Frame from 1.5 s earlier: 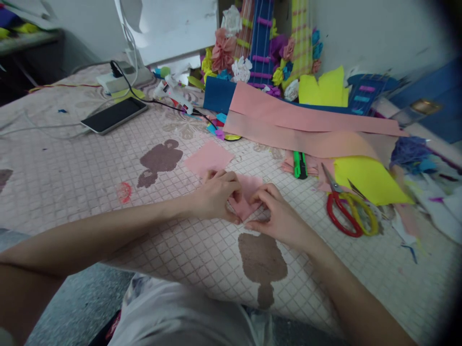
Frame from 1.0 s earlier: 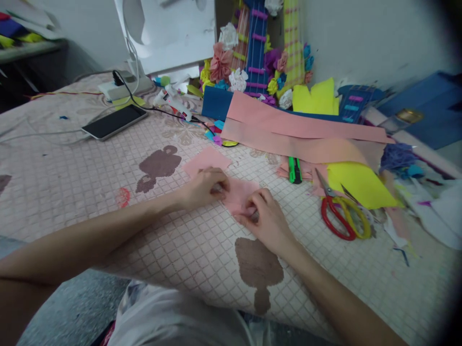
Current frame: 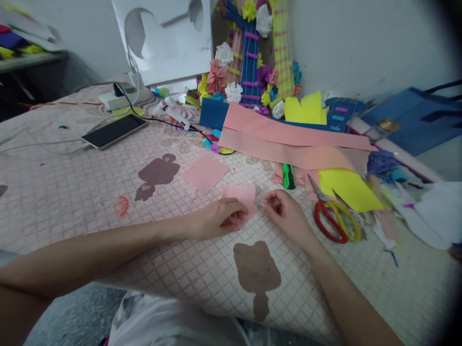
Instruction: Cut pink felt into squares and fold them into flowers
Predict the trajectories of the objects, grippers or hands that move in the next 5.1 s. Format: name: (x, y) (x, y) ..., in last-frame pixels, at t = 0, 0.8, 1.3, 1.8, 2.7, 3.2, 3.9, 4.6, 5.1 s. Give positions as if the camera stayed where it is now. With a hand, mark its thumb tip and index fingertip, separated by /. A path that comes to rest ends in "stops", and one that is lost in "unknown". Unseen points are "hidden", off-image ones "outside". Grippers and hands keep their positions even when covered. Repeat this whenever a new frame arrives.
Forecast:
pink felt square: (241, 199) (248, 188) (246, 195) (240, 208) (237, 203) (240, 201) (240, 204) (243, 203) (244, 204)
left hand: (237, 228)/(249, 219) (237, 205)/(233, 170) (227, 171)/(237, 192) (231, 198)/(226, 203) (228, 184)/(234, 169) (227, 232)/(237, 207) (228, 208)/(228, 210) (235, 208)/(234, 209) (233, 208)/(233, 207)
right hand: (264, 205)/(267, 202) (262, 185)/(265, 189) (263, 189)/(265, 195) (250, 201)/(250, 197) (259, 208)/(248, 202) (257, 211)/(251, 212) (249, 213)/(248, 216) (250, 213)/(249, 214) (255, 216)/(253, 218)

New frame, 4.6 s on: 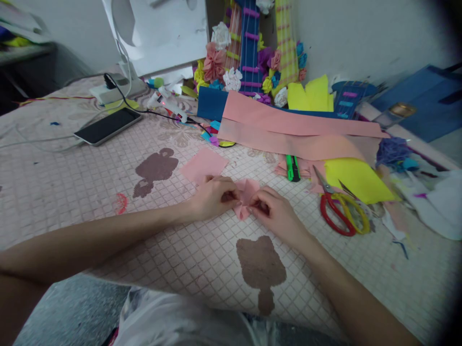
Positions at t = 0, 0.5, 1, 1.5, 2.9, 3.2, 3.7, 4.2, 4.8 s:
left hand: (237, 202)/(236, 204) (234, 202)/(234, 202) (236, 202)/(234, 201) (236, 201)/(233, 201) (242, 218)/(235, 202) (235, 202)/(235, 198) (236, 203)/(235, 200) (235, 207)/(235, 204) (244, 209)/(251, 215)
right hand: (252, 207)/(251, 208) (258, 210)/(256, 212) (253, 205)/(254, 208) (251, 204)/(252, 207) (246, 208)/(247, 203) (250, 204)/(250, 205) (249, 203)/(249, 204) (241, 209)/(247, 205) (245, 212)/(247, 198)

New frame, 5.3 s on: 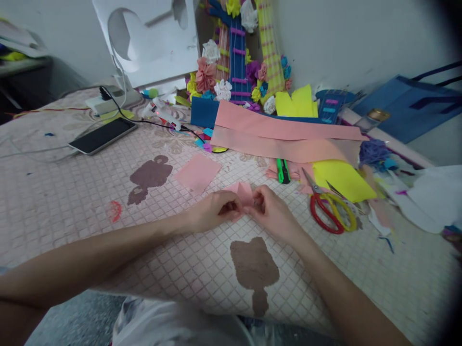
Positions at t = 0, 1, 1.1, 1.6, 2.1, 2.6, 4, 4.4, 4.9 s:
pink felt square: (243, 196) (235, 202) (235, 200) (240, 188) (235, 195) (233, 196) (236, 192) (237, 191) (233, 194)
left hand: (236, 213)/(239, 213) (230, 190)/(228, 189) (231, 189)/(229, 187) (229, 197)/(233, 180) (223, 188)/(228, 176) (220, 206)/(221, 208) (228, 215)/(239, 214) (225, 214)/(238, 211) (219, 203)/(223, 205)
right hand: (248, 208)/(253, 200) (245, 195)/(251, 198) (244, 195)/(249, 193) (249, 190)/(256, 194) (251, 197)/(256, 188) (250, 211)/(238, 209) (252, 210)/(242, 207) (257, 212)/(246, 205) (249, 207)/(242, 207)

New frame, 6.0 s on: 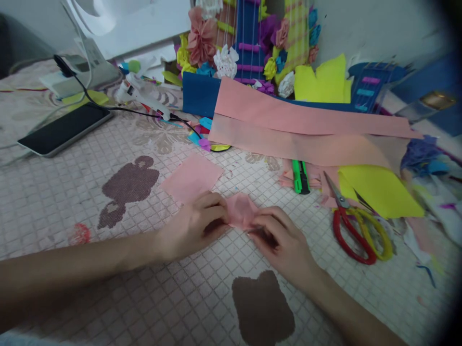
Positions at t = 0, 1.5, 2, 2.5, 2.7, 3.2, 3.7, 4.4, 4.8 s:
pink felt square: (240, 211) (241, 210) (241, 210) (240, 210) (241, 209) (243, 210) (242, 214) (240, 212) (235, 195)
left hand: (226, 223)/(229, 227) (228, 218)/(227, 222) (227, 217)/(226, 221) (229, 216)/(232, 221) (230, 217)/(238, 221) (230, 220)/(233, 220) (222, 215)/(229, 216) (225, 207)/(228, 203) (231, 193)/(222, 192)
right hand: (257, 233)/(251, 227) (251, 224)/(252, 229) (249, 221)/(254, 229) (250, 224)/(244, 221) (254, 230)/(239, 220) (265, 245)/(238, 225) (281, 228)/(272, 218) (257, 216)/(261, 219) (286, 203)/(289, 201)

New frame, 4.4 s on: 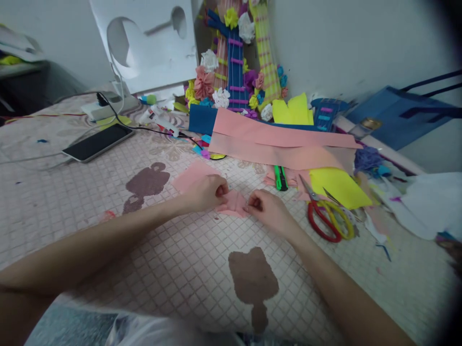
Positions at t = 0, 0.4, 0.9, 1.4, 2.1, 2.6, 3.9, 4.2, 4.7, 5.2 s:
pink felt square: (235, 204) (230, 187) (227, 199) (233, 205) (230, 202) (233, 211) stops
left hand: (222, 200)/(225, 197) (226, 185)/(220, 185) (220, 220)/(210, 213) (219, 211)/(217, 215) (215, 197)/(221, 198) (216, 214)/(223, 211) (224, 213)/(222, 217) (225, 213)/(221, 216) stops
right hand: (248, 207)/(251, 209) (265, 189)/(267, 187) (247, 215)/(236, 217) (251, 217)/(244, 212) (240, 218)/(235, 218) (251, 224)/(242, 225) (246, 218)/(245, 221) stops

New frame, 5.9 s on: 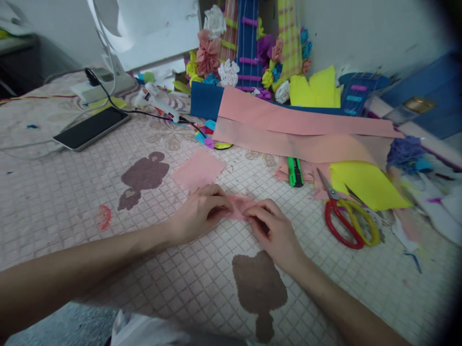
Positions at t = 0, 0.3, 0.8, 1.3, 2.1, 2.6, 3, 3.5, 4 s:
left hand: (227, 210)/(232, 214) (216, 223)/(228, 220) (221, 220)/(233, 220) (221, 221)/(235, 219) (232, 220)/(236, 213) (231, 212)/(235, 212) (230, 204)/(234, 205) (226, 197)/(228, 199) (225, 197)/(228, 193)
right hand: (254, 219)/(243, 217) (264, 234)/(244, 218) (261, 233)/(245, 224) (256, 224)/(242, 215) (254, 221)/(241, 217) (254, 218)/(245, 216) (254, 205)/(250, 208) (252, 200)/(253, 205) (252, 201)/(251, 203)

